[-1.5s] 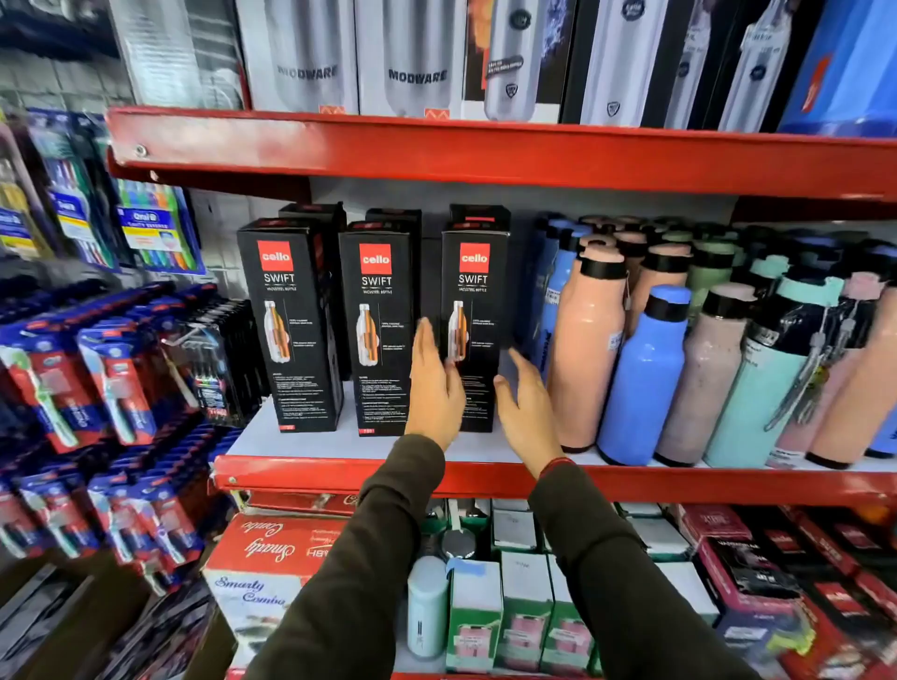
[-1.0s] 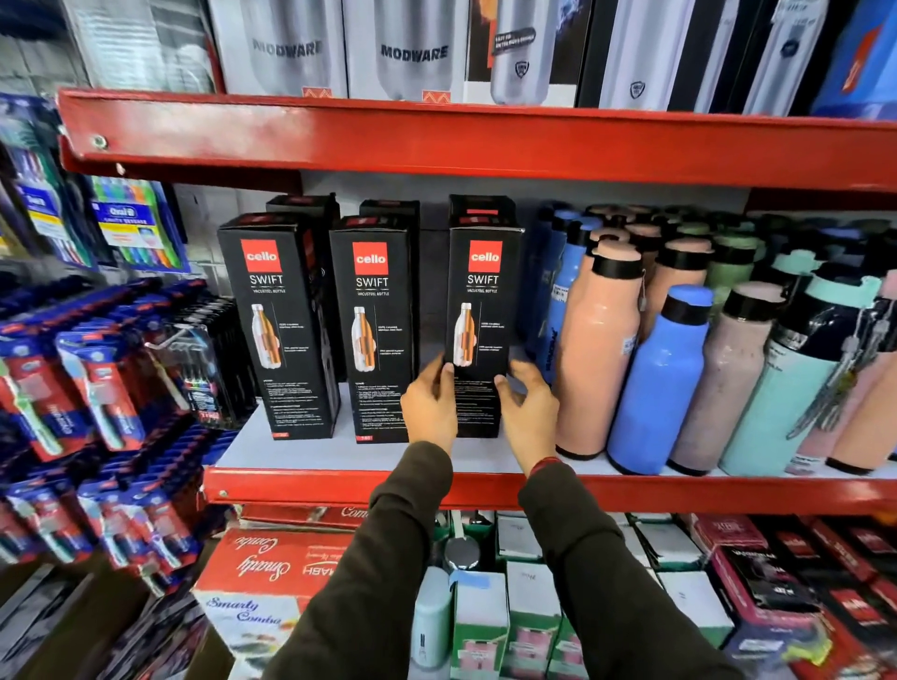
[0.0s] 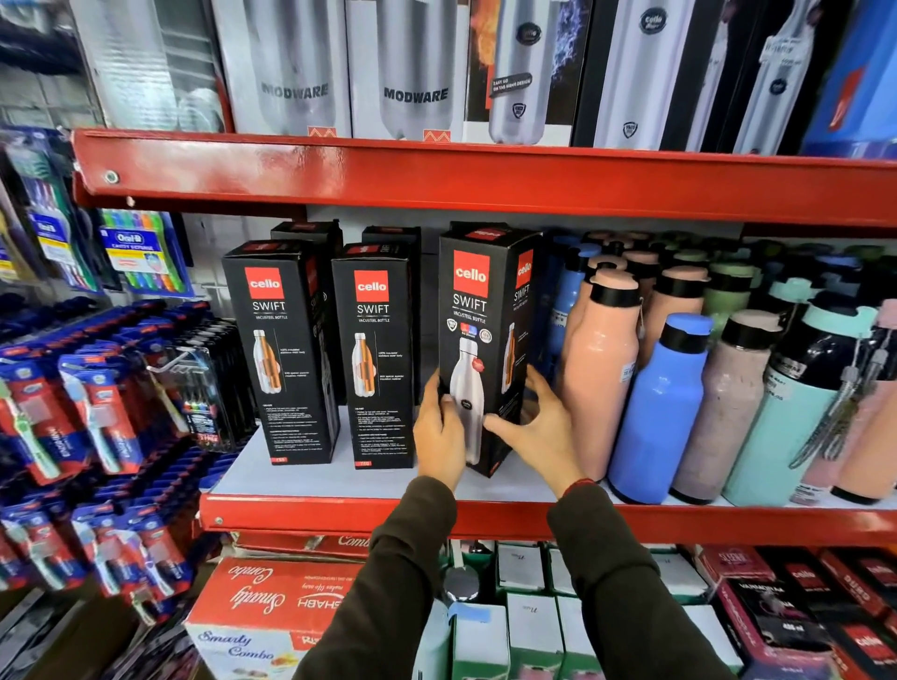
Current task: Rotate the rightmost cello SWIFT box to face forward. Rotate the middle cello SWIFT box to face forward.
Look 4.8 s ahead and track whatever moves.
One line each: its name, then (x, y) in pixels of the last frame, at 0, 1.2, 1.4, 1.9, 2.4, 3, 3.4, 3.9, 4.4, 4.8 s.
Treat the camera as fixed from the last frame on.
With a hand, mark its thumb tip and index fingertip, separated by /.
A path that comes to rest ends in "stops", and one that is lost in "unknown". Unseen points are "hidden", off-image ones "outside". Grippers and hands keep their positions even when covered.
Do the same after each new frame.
left hand: (446, 397)/(436, 370) (459, 406)/(451, 378) (449, 404)/(440, 375) (350, 401)/(331, 372) (353, 401)/(351, 389) (328, 411)/(341, 389) (339, 406)/(335, 384) (350, 406)/(343, 386) (354, 409)/(346, 386) (354, 412)/(343, 382)
right hand: (484, 417)/(517, 362) (503, 417)/(511, 385) (507, 418)/(515, 405) (423, 410)/(429, 382) (385, 428)/(400, 393) (356, 433)/(404, 392) (371, 433)/(412, 368) (400, 423)/(410, 375) (405, 420)/(415, 383) (401, 417)/(415, 381)

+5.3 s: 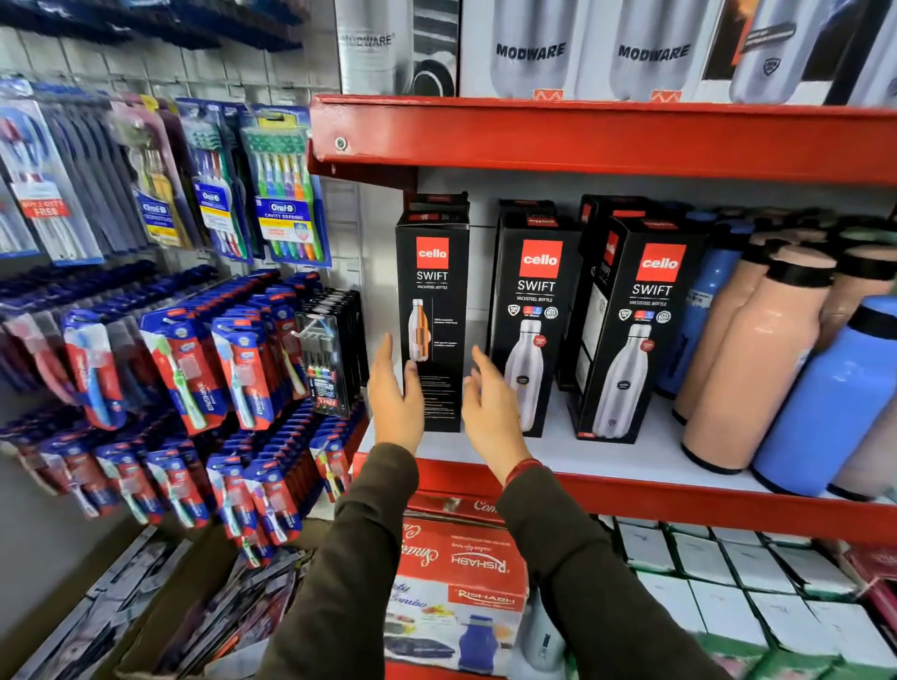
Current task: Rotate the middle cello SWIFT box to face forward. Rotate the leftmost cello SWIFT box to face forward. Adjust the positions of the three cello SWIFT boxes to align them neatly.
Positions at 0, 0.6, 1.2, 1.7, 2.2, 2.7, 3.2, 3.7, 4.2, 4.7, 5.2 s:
black cello SWIFT bottle box: (531, 329) (531, 329) (531, 329) (531, 329) (531, 329) (531, 329) (531, 329) (531, 329) (528, 327) (529, 334) (535, 348)
black cello SWIFT bottle box: (433, 327) (431, 317) (416, 320) (424, 325) (425, 324) (427, 336) (424, 341) stops
left hand: (411, 364)/(391, 336) (379, 353)/(401, 353) (377, 357)/(376, 340) (393, 365)/(395, 349) (397, 368)/(396, 351) (398, 389)/(394, 370) (394, 402)/(390, 380) (454, 387)/(446, 356) (495, 366)/(479, 348) (496, 378)/(492, 364) (497, 404)/(490, 385)
right hand: (471, 379)/(473, 347) (411, 392)/(450, 353) (409, 381)/(451, 330) (439, 382)/(453, 333) (441, 368)/(455, 335) (448, 387)/(463, 355) (447, 401)/(461, 367) (549, 388)/(559, 364) (545, 374)/(557, 356) (548, 386)/(559, 370) (558, 416)/(561, 392)

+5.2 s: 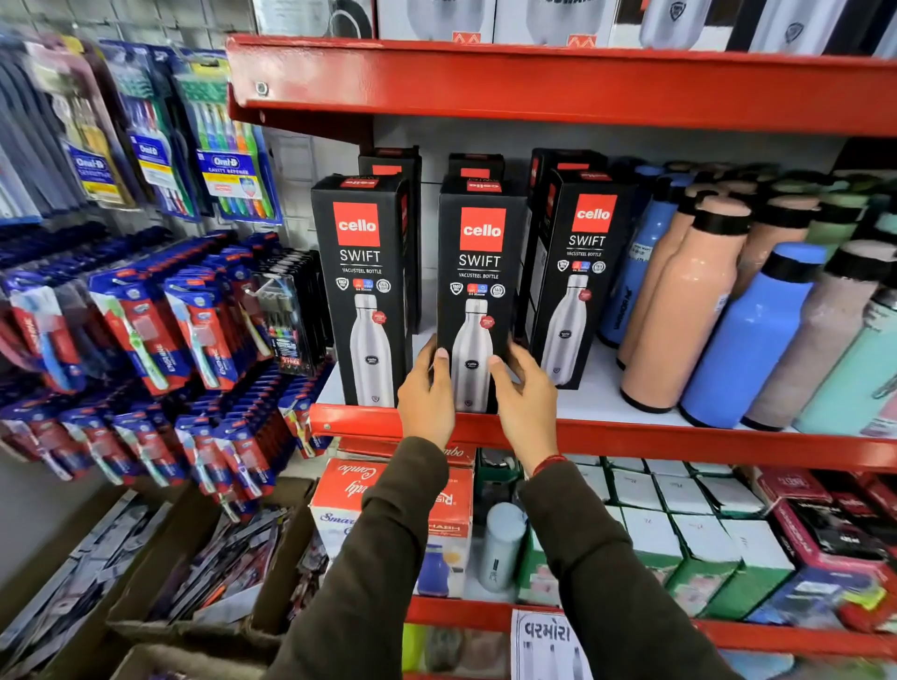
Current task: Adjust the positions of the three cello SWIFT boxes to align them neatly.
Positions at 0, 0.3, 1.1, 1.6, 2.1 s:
black cello SWIFT bottle box: (575, 283) (575, 283) (575, 284) (570, 287) (577, 305)
left hand: (440, 352)/(436, 336) (442, 354)/(437, 338) (551, 334)/(527, 311) (540, 335)/(540, 334) (546, 358)/(541, 354)
right hand: (496, 361)/(502, 340) (498, 364)/(502, 346) (588, 341)/(600, 321) (589, 345)/(591, 329) (602, 370)/(601, 350)

